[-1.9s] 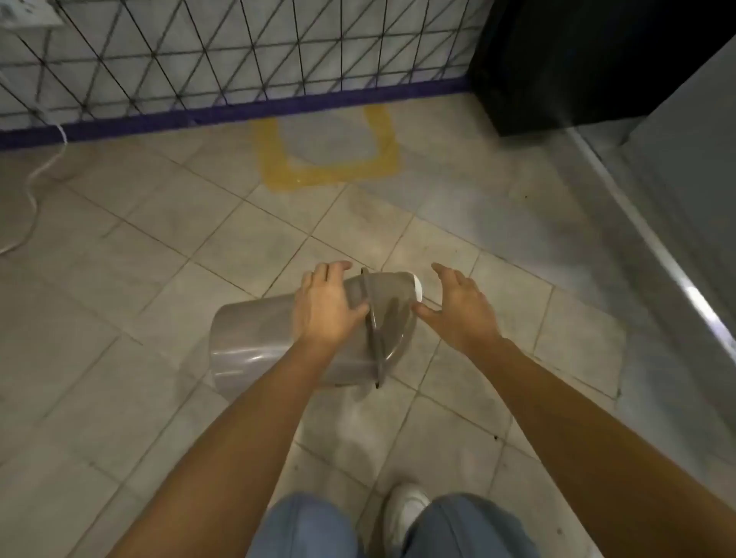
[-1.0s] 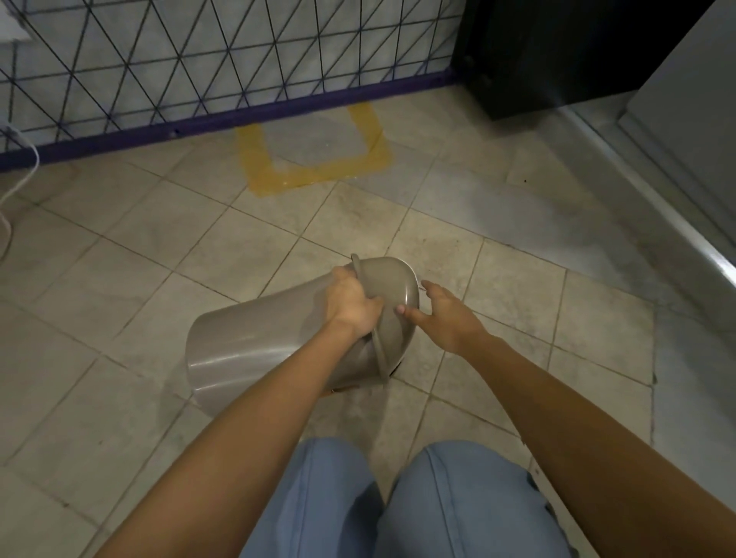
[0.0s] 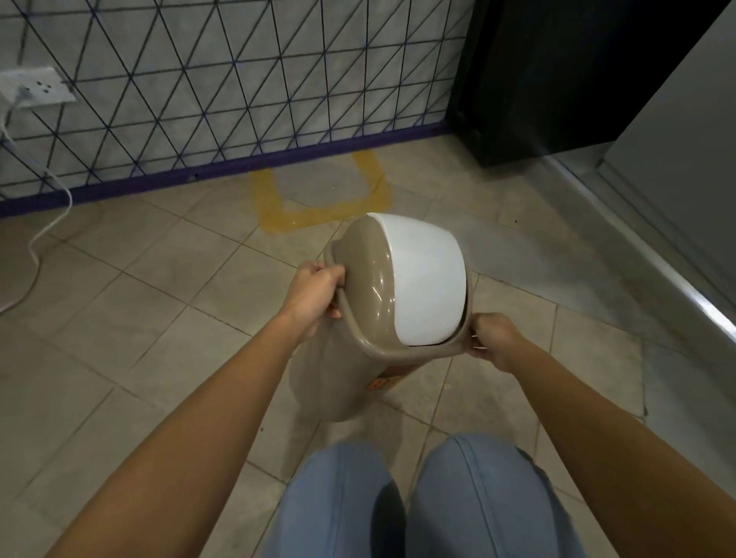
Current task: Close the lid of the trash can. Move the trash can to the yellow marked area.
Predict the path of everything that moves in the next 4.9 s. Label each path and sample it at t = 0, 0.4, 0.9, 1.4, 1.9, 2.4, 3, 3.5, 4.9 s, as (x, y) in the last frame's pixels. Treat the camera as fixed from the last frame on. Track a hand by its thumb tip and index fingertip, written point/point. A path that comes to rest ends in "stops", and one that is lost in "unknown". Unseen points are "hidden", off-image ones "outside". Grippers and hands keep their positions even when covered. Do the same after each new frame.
beige trash can with white swing lid: (379, 308) (364, 306) (376, 303) (374, 303) (365, 287) (357, 275) (355, 260) (350, 238) (326, 186)
left hand: (341, 279)/(333, 276) (292, 281)/(298, 272) (307, 301)/(300, 278) (331, 351)/(305, 289) (353, 351)/(305, 292) (346, 335)/(304, 291) (332, 324)/(346, 299) (328, 300)/(340, 274) (302, 245)/(319, 220)
right hand: (470, 325)/(460, 329) (441, 318)/(427, 322) (450, 314)/(442, 301) (419, 359)/(436, 280) (398, 345)/(430, 276) (386, 326)/(406, 272) (387, 320)/(385, 303) (382, 294)/(379, 277) (360, 238)/(353, 222)

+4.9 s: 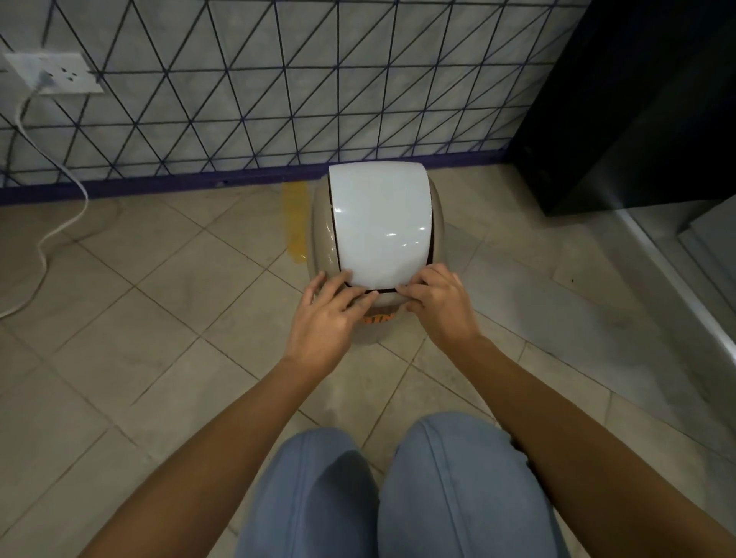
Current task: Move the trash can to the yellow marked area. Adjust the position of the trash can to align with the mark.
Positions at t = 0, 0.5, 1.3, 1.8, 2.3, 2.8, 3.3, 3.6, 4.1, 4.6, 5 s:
beige trash can with white swing lid: (378, 250) (366, 232) (364, 220) (369, 205) (366, 213) (368, 211) (363, 221) (361, 210) (359, 215) (366, 212) (376, 209)
left hand: (341, 316)/(366, 291) (329, 291)/(349, 268) (338, 260)/(308, 218) (346, 239)/(305, 192) (346, 252)/(301, 200) (346, 250)/(304, 198) (343, 262)/(298, 209) (340, 246)/(299, 194) (340, 252)/(294, 205) (344, 246)/(300, 203) (356, 247)/(311, 204)
right hand: (411, 317)/(405, 296) (388, 292)/(386, 271) (386, 255)/(425, 215) (390, 236)/(425, 197) (390, 246)/(424, 200) (392, 247)/(426, 203) (388, 260)/(421, 216) (386, 246)/(418, 203) (386, 252)/(418, 210) (390, 250)/(421, 210) (399, 249)/(432, 211)

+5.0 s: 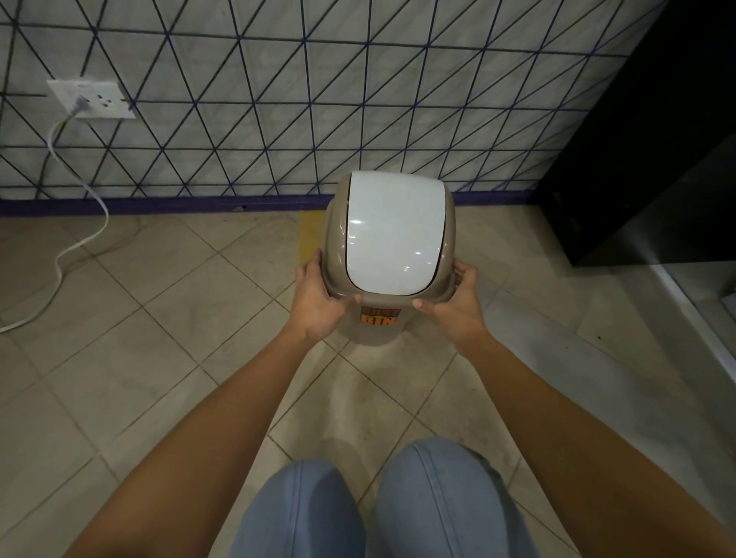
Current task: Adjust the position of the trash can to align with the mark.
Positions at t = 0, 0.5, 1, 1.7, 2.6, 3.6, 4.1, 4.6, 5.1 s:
beige trash can with white swing lid: (388, 257) (385, 241) (387, 220) (378, 200) (383, 182) (385, 163) (386, 158) stops
left hand: (362, 295)/(321, 246) (359, 276)/(320, 233) (365, 259)/(332, 218) (356, 245)/(359, 232) (368, 217)/(328, 181) (371, 193)/(339, 176) (369, 187)/(345, 178) (365, 180)/(337, 161) (372, 179)/(339, 153)
right hand: (409, 301)/(448, 262) (406, 281)/(442, 244) (413, 264)/(440, 219) (397, 245)/(395, 230) (394, 212)/(445, 175) (396, 192)/(432, 163) (397, 185)/(433, 159) (401, 182)/(438, 166) (408, 182)/(443, 167)

